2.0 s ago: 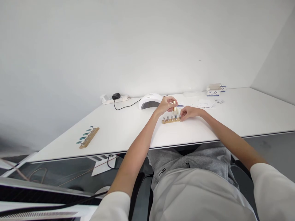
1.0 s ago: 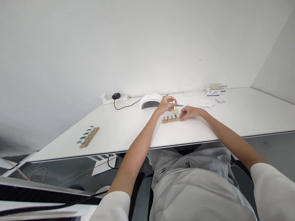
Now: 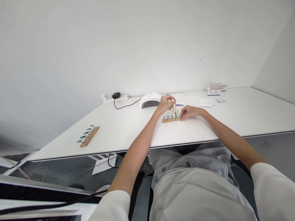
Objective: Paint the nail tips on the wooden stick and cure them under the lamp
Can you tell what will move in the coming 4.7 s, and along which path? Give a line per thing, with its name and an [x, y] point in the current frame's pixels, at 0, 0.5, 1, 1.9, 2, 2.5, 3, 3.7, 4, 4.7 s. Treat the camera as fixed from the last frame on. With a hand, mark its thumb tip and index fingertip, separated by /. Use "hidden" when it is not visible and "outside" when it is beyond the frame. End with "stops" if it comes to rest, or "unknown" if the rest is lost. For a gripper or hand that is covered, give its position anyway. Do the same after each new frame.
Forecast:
left hand: [177, 102]/[175, 101] [177, 101]/[175, 100] [182, 103]/[179, 103] [181, 102]/[178, 102] [180, 102]/[177, 102] [178, 101]/[176, 100] [183, 104]/[179, 103] [181, 102]/[178, 102] [180, 102]/[177, 101] [183, 104]/[181, 103]

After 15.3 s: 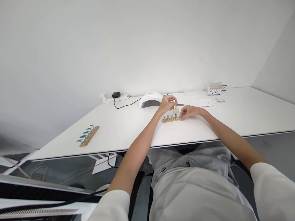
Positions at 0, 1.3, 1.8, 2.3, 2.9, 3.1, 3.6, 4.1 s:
gold-capped nail polish brush: [175, 107] [176, 107] [175, 106] [175, 105] [177, 108] [177, 107] [176, 106] [172, 98]
left hand: [179, 103]/[176, 102] [181, 104]/[178, 103] [179, 102]/[177, 102] [179, 100]/[176, 99] [182, 104]/[179, 103] [181, 103]/[179, 102] [180, 101]/[178, 101] [173, 92]/[170, 93]

